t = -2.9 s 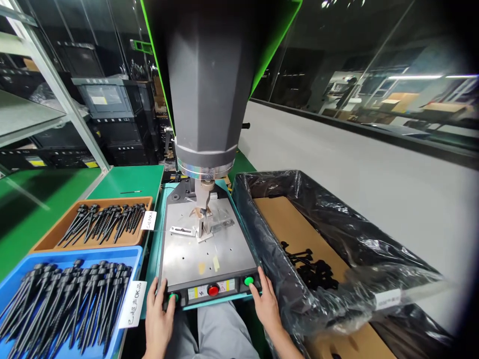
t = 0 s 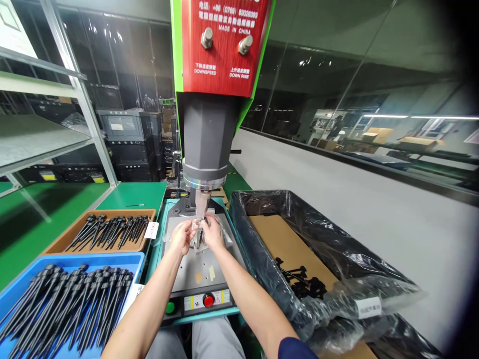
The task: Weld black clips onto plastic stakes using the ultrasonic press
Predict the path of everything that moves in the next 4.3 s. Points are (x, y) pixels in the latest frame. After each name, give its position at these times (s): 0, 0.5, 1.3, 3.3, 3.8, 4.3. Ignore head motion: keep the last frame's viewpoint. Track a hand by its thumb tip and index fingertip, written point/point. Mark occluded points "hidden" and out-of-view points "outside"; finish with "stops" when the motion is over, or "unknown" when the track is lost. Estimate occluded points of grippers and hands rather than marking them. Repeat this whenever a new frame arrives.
black plastic stake: (201, 233) (203, 281) (174, 274) hidden hidden hidden
left hand: (191, 222)/(190, 222) (192, 233)/(191, 235) (172, 277)/(172, 281) unknown
right hand: (203, 222)/(202, 217) (206, 258)/(204, 256) (193, 268)/(196, 255) unknown

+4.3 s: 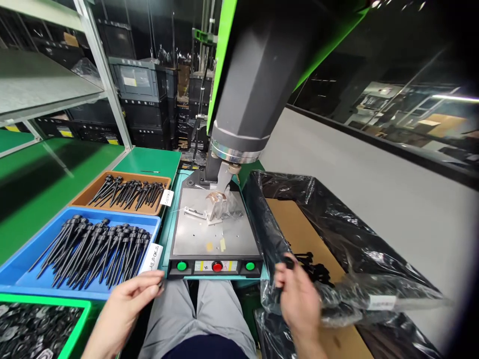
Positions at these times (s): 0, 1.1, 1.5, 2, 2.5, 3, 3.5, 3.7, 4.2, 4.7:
black plastic stake: (285, 276) (203, 279) (195, 282) (202, 273) (211, 236) (227, 218) (223, 204) (222, 203) (220, 204) (219, 206)
small black clip: (161, 283) (202, 274) (195, 275) (202, 268) (208, 224) (229, 204) (225, 195) (225, 193) (222, 195) hidden
clear plastic film: (221, 205) (221, 205) (221, 205) (221, 205) (221, 205) (217, 201) (215, 195) (215, 194) (217, 198) (217, 200)
left hand: (158, 286)/(159, 279) (198, 280)/(197, 277) (191, 280)/(191, 277) (200, 270)/(200, 269) (204, 216)/(203, 216) (210, 192)/(211, 194) (214, 190)/(212, 189) (213, 189)/(211, 188) (214, 192)/(211, 191) (214, 191)/(209, 187)
right hand: (268, 267)/(266, 253) (201, 284)/(199, 277) (196, 286)/(197, 276) (198, 276)/(200, 272) (206, 224)/(204, 224) (228, 205)/(227, 201) (220, 194)/(221, 190) (220, 192)/(220, 188) (219, 200)/(224, 190) (241, 196)/(231, 194)

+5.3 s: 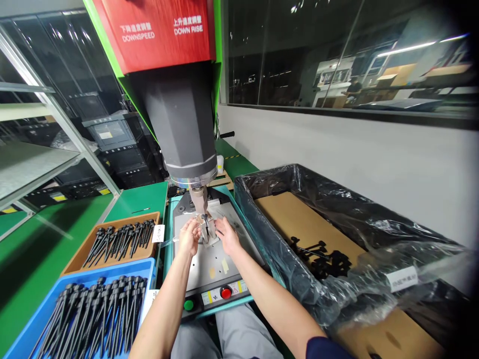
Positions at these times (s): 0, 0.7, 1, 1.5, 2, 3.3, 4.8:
left hand: (197, 219)/(194, 219) (195, 221)/(188, 217) (194, 221)/(191, 221) (192, 237)/(195, 240) (186, 302)/(174, 287) (186, 305)/(174, 291) (191, 225)/(196, 228)
right hand: (224, 217)/(216, 220) (223, 218)/(217, 220) (224, 219)/(216, 222) (229, 228)/(219, 230) (246, 278)/(249, 262) (264, 278)/(266, 264) (211, 233)/(211, 226)

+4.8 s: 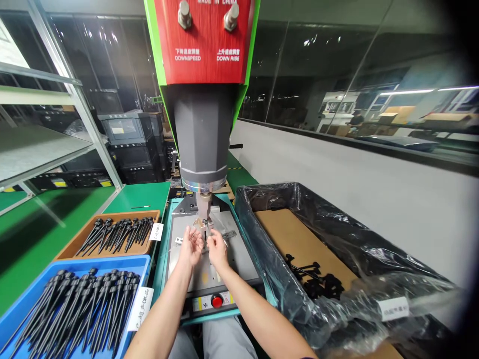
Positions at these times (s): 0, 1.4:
black plastic stake: (205, 235) (208, 264)
left hand: (191, 226)/(196, 230) (206, 272)/(203, 263)
right hand: (210, 237)/(210, 230) (204, 267)/(205, 254)

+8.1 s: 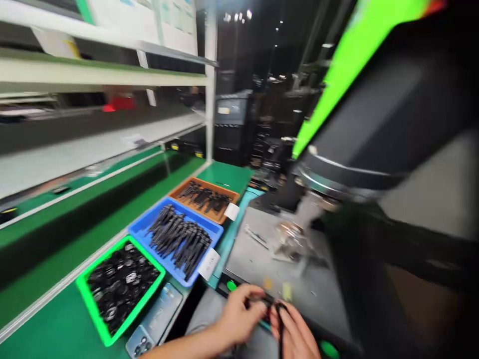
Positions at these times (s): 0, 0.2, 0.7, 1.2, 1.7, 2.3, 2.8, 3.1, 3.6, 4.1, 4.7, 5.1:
black plastic stake: (280, 329) (291, 335) (288, 275) (288, 263) (300, 244) (296, 239) (300, 242) stops
clear plastic film: (296, 242) (296, 242) (296, 242) (289, 234) (289, 227) (286, 220) (288, 224) (286, 227) (293, 233) (279, 230) (275, 218) (281, 230)
left hand: (266, 308)/(266, 298) (270, 292)/(268, 287) (283, 242)/(280, 241) (283, 227)/(275, 218) (281, 222)/(273, 214) (277, 216)/(272, 208) (279, 221)/(272, 211) (274, 220)/(267, 211) (271, 205)/(272, 202) (261, 199)/(269, 203) (264, 194)/(269, 196) (251, 207)/(253, 215)
right hand: (280, 306)/(274, 300) (292, 308)/(289, 307) (291, 260)/(288, 253) (295, 244)/(299, 234) (302, 236)/(304, 228) (301, 227)/(297, 220) (322, 231)/(309, 229) (319, 238)/(316, 240) (303, 258)/(295, 252) (268, 265)/(263, 249) (258, 297)/(253, 295) (337, 255)/(337, 251)

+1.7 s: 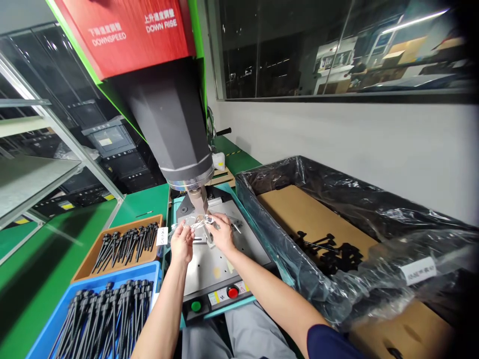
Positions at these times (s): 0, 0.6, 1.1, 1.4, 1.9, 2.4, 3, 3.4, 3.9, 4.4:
left hand: (190, 225)/(185, 221) (187, 222)/(182, 218) (189, 225)/(184, 219) (187, 226)/(181, 221) (179, 215)/(179, 212) (172, 215)/(181, 213) (174, 208)/(179, 207) (172, 226)/(179, 230) (192, 244)/(192, 246) (178, 221)/(175, 221)
right hand: (209, 224)/(207, 217) (206, 217)/(203, 213) (215, 212)/(211, 215) (216, 218)/(217, 220) (211, 243)/(207, 242) (196, 271)/(187, 260) (207, 305)/(205, 306) (231, 220)/(232, 216) (222, 224)/(224, 222) (228, 232)/(229, 232)

